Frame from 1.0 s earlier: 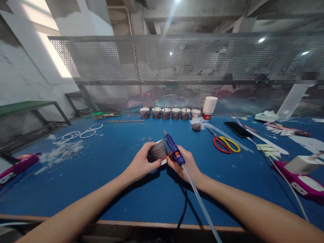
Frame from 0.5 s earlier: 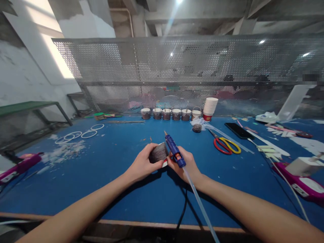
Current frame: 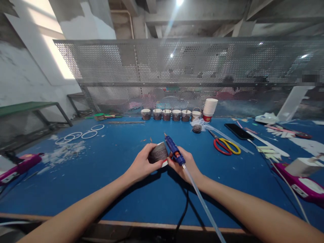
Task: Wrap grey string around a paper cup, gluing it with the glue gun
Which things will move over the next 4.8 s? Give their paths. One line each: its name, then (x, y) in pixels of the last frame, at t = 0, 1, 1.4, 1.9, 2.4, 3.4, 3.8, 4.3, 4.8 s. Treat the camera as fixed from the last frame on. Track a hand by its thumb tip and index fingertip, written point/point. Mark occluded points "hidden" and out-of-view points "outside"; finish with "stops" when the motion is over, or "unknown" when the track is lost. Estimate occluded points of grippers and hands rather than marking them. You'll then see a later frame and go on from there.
paper cup wrapped in grey string: (159, 153) (158, 147) (158, 148) (158, 148) (151, 142) (152, 142) stops
blue hot glue gun: (174, 150) (178, 148) (174, 150) (175, 151) (176, 155) (172, 162) stops
left hand: (161, 161)/(160, 152) (159, 156)/(156, 146) (159, 157)/(158, 141) (160, 156)/(159, 140) (153, 150)/(149, 134) (154, 151)/(151, 135) (154, 152)/(152, 135) (154, 152)/(153, 136) (155, 153)/(153, 137)
right hand: (168, 159)/(171, 158) (168, 158)/(171, 154) (168, 159)/(169, 155) (168, 159)/(170, 158) (169, 161)/(175, 167) (168, 166)/(174, 172) stops

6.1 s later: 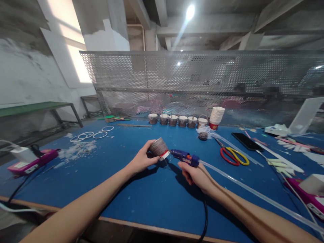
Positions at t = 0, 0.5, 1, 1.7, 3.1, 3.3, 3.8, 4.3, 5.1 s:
paper cup wrapped in grey string: (159, 148) (160, 149) (160, 149) (163, 151) (166, 158) (165, 158) (166, 158) (166, 156) (165, 154)
blue hot glue gun: (185, 158) (185, 158) (178, 166) (182, 155) (181, 155) (181, 155) (184, 154) (189, 152) (179, 159)
left hand: (160, 157)/(159, 143) (160, 158)/(160, 143) (162, 158)/(162, 143) (165, 158)/(164, 144) (169, 165)/(170, 155) (170, 165)/(170, 155) (170, 163)/(169, 155) (166, 154)/(166, 152) (167, 161)/(167, 146)
right hand: (178, 163)/(186, 177) (177, 162)/(187, 177) (173, 171)/(181, 180) (173, 164)/(177, 163) (175, 163)/(177, 163) (176, 163)/(177, 163) (176, 161)/(179, 161) (180, 157)/(180, 157) (179, 165)/(176, 163)

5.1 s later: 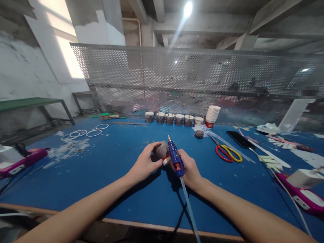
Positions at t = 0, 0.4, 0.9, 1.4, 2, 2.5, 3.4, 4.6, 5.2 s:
paper cup wrapped in grey string: (162, 153) (160, 151) (160, 151) (154, 145) (155, 146) (155, 146) (154, 146) (150, 145) (149, 144)
blue hot glue gun: (175, 157) (179, 155) (179, 152) (182, 155) (177, 161) (179, 159) (182, 156) (188, 129) (180, 133)
left hand: (163, 160)/(163, 145) (162, 158)/(160, 143) (164, 157)/(160, 145) (157, 151)/(153, 139) (158, 153)/(155, 140) (157, 154)/(155, 141) (155, 153)/(153, 141) (152, 147)/(149, 140) (151, 147)/(148, 139)
right hand: (175, 163)/(172, 161) (173, 161)/(173, 160) (171, 159)/(175, 160) (174, 159)/(178, 168) (170, 166)/(178, 173) (171, 164)/(180, 174) (174, 160)/(181, 172) (181, 130)/(179, 134) (174, 134)/(173, 139)

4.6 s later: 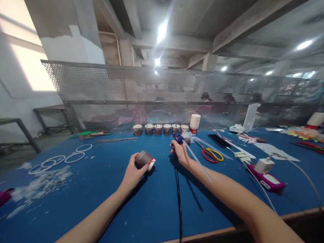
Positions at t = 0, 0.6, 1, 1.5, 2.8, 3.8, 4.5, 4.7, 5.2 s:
paper cup wrapped in grey string: (145, 161) (144, 160) (144, 160) (145, 161) (147, 162) (148, 163) (152, 163) (150, 162) (147, 160)
blue hot glue gun: (178, 139) (171, 144) (171, 144) (172, 144) (173, 157) (174, 167) (171, 166) (170, 175) (172, 169)
left hand: (148, 163)/(142, 156) (146, 163)/(141, 155) (147, 163)/(142, 155) (148, 163)/(143, 156) (149, 166)/(145, 157) (151, 168)/(148, 157) (156, 168)/(151, 159) (154, 167)/(149, 158) (150, 166)/(146, 156)
right hand: (172, 141)/(171, 145) (166, 146)/(165, 151) (167, 146)/(165, 151) (167, 146)/(166, 150) (167, 161)/(168, 167) (168, 172)/(172, 174) (163, 175)/(167, 171) (162, 184)/(166, 179) (167, 174)/(172, 177)

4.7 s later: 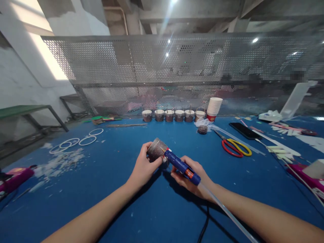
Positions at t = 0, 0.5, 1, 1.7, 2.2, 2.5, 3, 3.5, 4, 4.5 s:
paper cup wrapped in grey string: (158, 150) (155, 147) (156, 148) (156, 149) (155, 150) (156, 150) (156, 150) (162, 155) (165, 159) (166, 160)
blue hot glue gun: (182, 167) (185, 161) (182, 164) (183, 164) (186, 161) (186, 160) (192, 153) (182, 156) (185, 154) (185, 153)
left hand: (163, 156)/(157, 146) (159, 154)/(154, 143) (160, 156)/(155, 143) (159, 157)/(156, 145) (158, 158)/(155, 145) (158, 158)/(156, 145) (159, 157)/(156, 145) (167, 158)/(162, 150) (170, 163)/(167, 153) (170, 164)/(167, 154)
right hand: (172, 176)/(176, 171) (178, 165)/(184, 170) (177, 169)/(183, 174) (178, 168)/(184, 174) (179, 166)/(187, 172) (179, 165)/(187, 171) (181, 158)/(188, 165) (173, 165)/(177, 160) (177, 162)/(180, 160) (177, 161)/(181, 160)

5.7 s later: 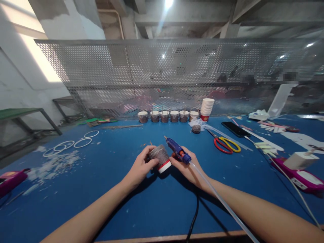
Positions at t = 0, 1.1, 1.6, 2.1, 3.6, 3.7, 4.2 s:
paper cup wrapped in grey string: (160, 158) (162, 150) (158, 153) (158, 155) (158, 157) (157, 155) (150, 148)
blue hot glue gun: (178, 150) (183, 146) (180, 148) (184, 146) (177, 150) (179, 149) (178, 158)
left hand: (158, 159)/(159, 152) (157, 159)/(160, 156) (163, 159)/(158, 154) (162, 159)/(157, 155) (162, 160)/(157, 155) (161, 159)/(156, 154) (155, 154)/(150, 149)
right hand: (171, 158)/(174, 158) (173, 154)/(174, 154) (170, 156)/(174, 157) (174, 152)/(175, 153) (170, 158)/(174, 158) (173, 155)/(175, 156) (171, 164)/(177, 168)

